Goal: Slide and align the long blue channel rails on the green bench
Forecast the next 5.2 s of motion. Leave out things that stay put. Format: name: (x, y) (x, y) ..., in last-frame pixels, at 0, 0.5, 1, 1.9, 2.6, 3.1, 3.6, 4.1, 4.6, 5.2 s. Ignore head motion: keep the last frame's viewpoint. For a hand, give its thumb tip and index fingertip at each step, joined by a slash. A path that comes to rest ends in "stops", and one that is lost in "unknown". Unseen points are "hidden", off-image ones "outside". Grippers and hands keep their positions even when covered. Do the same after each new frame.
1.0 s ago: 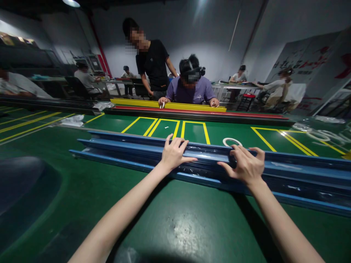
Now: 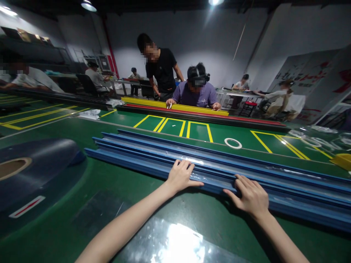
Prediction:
long blue channel rail: (208, 179) (200, 179) (190, 175) (193, 177) (169, 173) (148, 166) (135, 165) (133, 165) (132, 170) (134, 170)
clear plastic film strip: (195, 247) (195, 247) (195, 247) (195, 247) (195, 247) (195, 247) (195, 247) (195, 247) (195, 247) outside
left hand: (204, 186)/(193, 167) (192, 182)/(185, 165) (179, 180)/(175, 163) (177, 174)/(180, 163) (188, 172)/(189, 169) (169, 166)/(171, 163) (195, 179)/(195, 172) (194, 178)/(195, 173) stops
right hand: (225, 188)/(234, 184) (212, 186)/(221, 184) (202, 186)/(207, 177) (220, 190)/(225, 177) (205, 191)/(212, 175) (226, 197)/(234, 182) (199, 190)/(211, 176) (204, 192)/(211, 176) (218, 201)/(211, 191) (203, 254)/(207, 234)

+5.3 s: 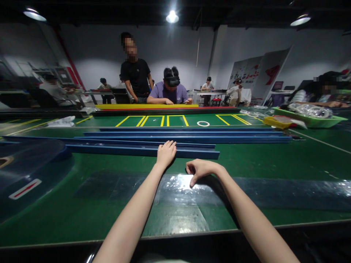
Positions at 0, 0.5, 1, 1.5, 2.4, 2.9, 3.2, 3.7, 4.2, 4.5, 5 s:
clear plastic film strip: (195, 189) (193, 184) (193, 171) (192, 153) (189, 151) (188, 151) (189, 150) (188, 150) (189, 150) stops
left hand: (175, 147)/(177, 144) (175, 148)/(177, 144) (180, 152)/(181, 152) (181, 151)/(181, 149) (179, 151)/(186, 146) (182, 153)/(184, 149) (181, 151)/(182, 148) (181, 150)/(182, 146) (177, 148)/(175, 147) (176, 148)/(176, 144) (183, 151)/(182, 150)
right hand: (191, 188)/(190, 176) (189, 183)/(191, 177) (189, 163)/(187, 164) (196, 148)/(195, 150) (192, 150)/(191, 142) (189, 152)/(189, 146) (196, 147)/(197, 146) (193, 149)/(194, 145) (232, 143)/(224, 148) (233, 144)/(223, 150) (229, 145)/(221, 151)

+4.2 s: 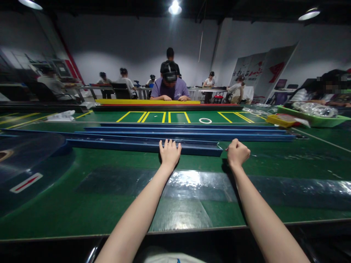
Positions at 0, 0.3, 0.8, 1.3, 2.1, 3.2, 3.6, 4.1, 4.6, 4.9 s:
long blue channel rail: (128, 144) (127, 144) (129, 144) (126, 143) (121, 145) stops
left hand: (179, 144)/(177, 143) (179, 144)/(179, 140) (186, 148)/(185, 146) (190, 150)/(190, 143) (191, 152)/(191, 147) (183, 146)/(181, 147) (186, 148)/(185, 148) (187, 149)/(187, 146) (185, 147)/(184, 145) (185, 147)/(183, 148)
right hand: (236, 141)/(227, 145) (237, 141)/(226, 147) (233, 142)/(224, 148) (230, 144)/(221, 148) (216, 142)/(212, 146) (205, 147)/(206, 152) (201, 149)/(201, 147) (197, 152)/(197, 149) (200, 150)/(201, 150) (201, 149)/(203, 148)

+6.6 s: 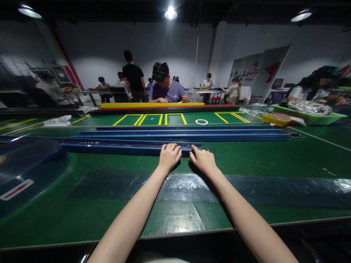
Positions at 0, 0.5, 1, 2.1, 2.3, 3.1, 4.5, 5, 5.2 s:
clear plastic film strip: (183, 147) (181, 146) (177, 147) (152, 144) (150, 144) (140, 144) (131, 145) (128, 145) (126, 145)
right hand: (192, 153)/(193, 147) (191, 152)/(192, 150) (195, 150)/(196, 154) (211, 153)/(201, 147) (210, 154)/(200, 148) (209, 151)/(201, 146) (208, 153)/(201, 149) stops

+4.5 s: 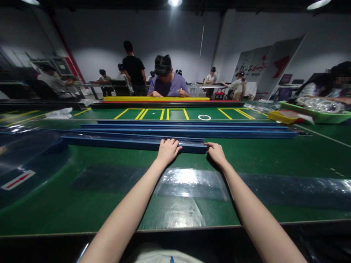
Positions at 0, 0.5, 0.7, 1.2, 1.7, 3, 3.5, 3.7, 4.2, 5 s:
clear plastic film strip: (132, 139) (129, 139) (127, 139) (124, 139) stops
right hand: (210, 149)/(203, 145) (210, 148)/(202, 145) (209, 148)/(202, 145) (209, 148)/(202, 145) (210, 149)/(202, 145) (209, 149)/(203, 146) (209, 149)/(202, 145) (209, 149)/(202, 145) (208, 149)/(202, 145) (190, 148)/(188, 146)

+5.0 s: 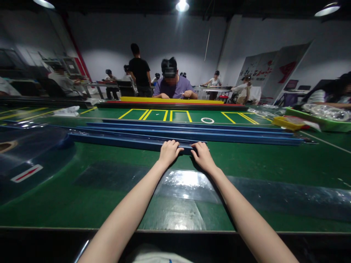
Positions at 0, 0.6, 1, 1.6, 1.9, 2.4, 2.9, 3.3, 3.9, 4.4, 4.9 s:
long blue channel rail: (120, 140) (121, 140) (122, 141) (126, 141) (127, 141) (127, 142) (127, 142) (127, 141) (127, 142) (128, 142) (141, 144)
clear plastic film strip: (126, 137) (125, 137) (126, 138) (129, 138) (129, 139) (129, 139) (129, 139) (130, 138) (129, 139) (130, 139) (142, 140)
right hand: (193, 150)/(190, 149) (194, 144)/(194, 150) (203, 143)/(204, 151) (200, 147)/(200, 150) (197, 152)/(201, 151) (196, 153)/(197, 149) (196, 152)/(197, 150) (196, 152)/(197, 150) (195, 151)/(193, 150) (195, 145)/(195, 151) (214, 143)/(210, 150)

